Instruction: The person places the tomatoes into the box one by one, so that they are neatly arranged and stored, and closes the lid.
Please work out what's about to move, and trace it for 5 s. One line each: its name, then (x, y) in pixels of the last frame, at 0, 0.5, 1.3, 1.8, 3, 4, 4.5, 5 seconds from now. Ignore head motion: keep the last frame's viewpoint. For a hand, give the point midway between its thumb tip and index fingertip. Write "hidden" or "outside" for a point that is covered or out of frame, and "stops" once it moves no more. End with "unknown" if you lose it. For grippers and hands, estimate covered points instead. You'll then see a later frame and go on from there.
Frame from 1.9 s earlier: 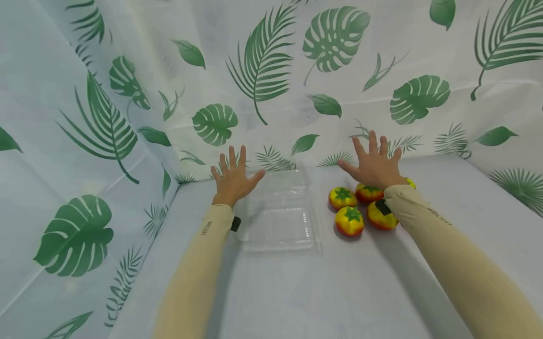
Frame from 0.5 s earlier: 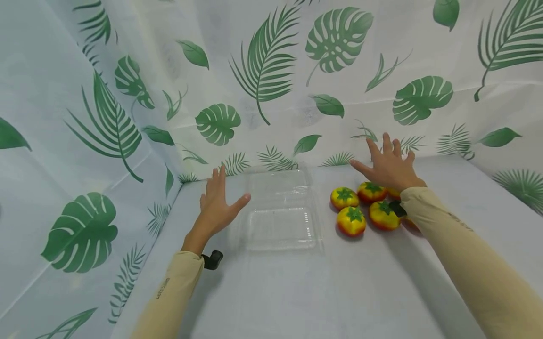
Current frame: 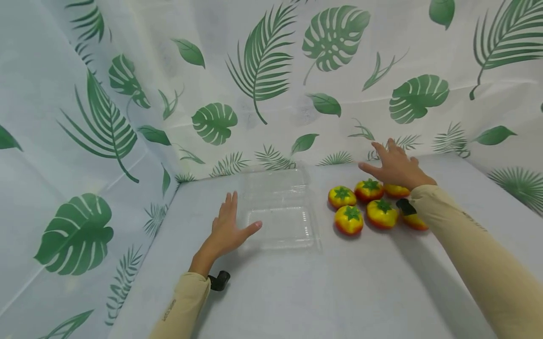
yellow-red tomato: (396, 189) (396, 189) (394, 186) (396, 186) (367, 166) (319, 173) (291, 184) (265, 196)
left hand: (256, 206) (260, 215) stops
right hand: (376, 156) (386, 168) (396, 186) (402, 185) (375, 163) (323, 169) (297, 180) (271, 193)

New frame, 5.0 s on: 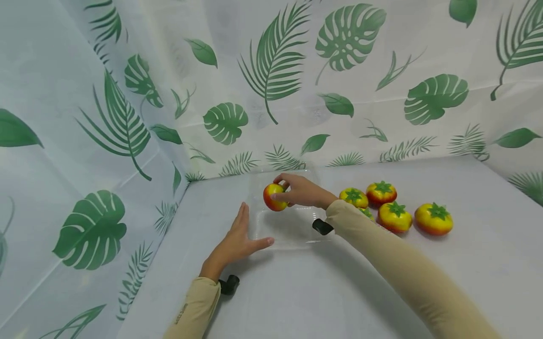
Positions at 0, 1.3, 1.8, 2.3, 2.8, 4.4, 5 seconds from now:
yellow-red tomato: (276, 197) (263, 209) stops
right hand: (281, 193) (271, 204) (272, 200) (285, 190) (310, 184) (426, 184) (433, 203)

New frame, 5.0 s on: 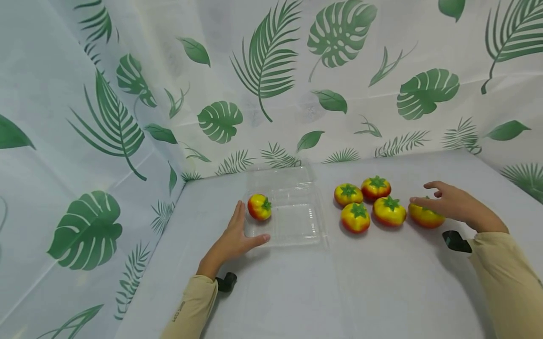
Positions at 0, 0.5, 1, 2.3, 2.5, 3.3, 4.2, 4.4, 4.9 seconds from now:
yellow-red tomato: (427, 213) hidden hidden (412, 182) (399, 182) (334, 195) (268, 217) (266, 220) (260, 223)

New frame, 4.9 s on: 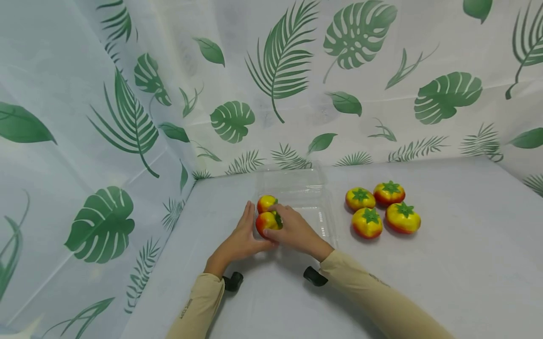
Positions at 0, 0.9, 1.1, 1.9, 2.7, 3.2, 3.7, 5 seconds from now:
right hand: (276, 221) (277, 224) (277, 224) (296, 200) (335, 171) (363, 166) (382, 176) (395, 192)

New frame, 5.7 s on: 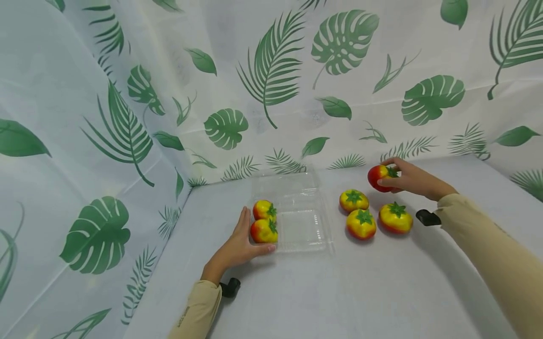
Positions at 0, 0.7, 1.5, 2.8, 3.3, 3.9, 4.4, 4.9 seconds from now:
mostly red tomato: (383, 178) (358, 178) (327, 183) (290, 210) stops
right hand: (387, 175) (364, 175) (333, 180) (295, 209) (292, 208) (294, 206) (300, 203) (318, 197)

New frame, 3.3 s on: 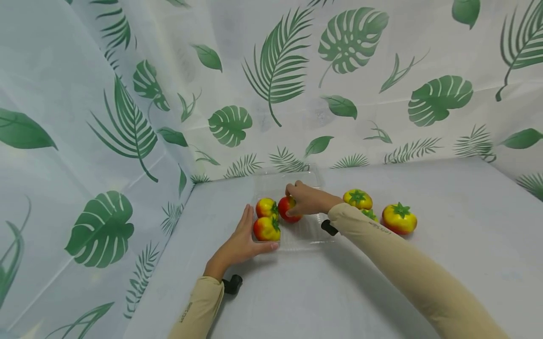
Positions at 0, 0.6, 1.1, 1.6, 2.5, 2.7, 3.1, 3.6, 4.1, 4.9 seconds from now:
yellow-red tomato: (399, 219) (399, 219) (399, 219) (399, 219) (399, 219) (399, 219) (399, 219) (401, 219) (401, 219) (400, 204)
right hand: (295, 207) (298, 205) (303, 202) (322, 196) (377, 191) (388, 193) (394, 203) (399, 211) (401, 214) (399, 195)

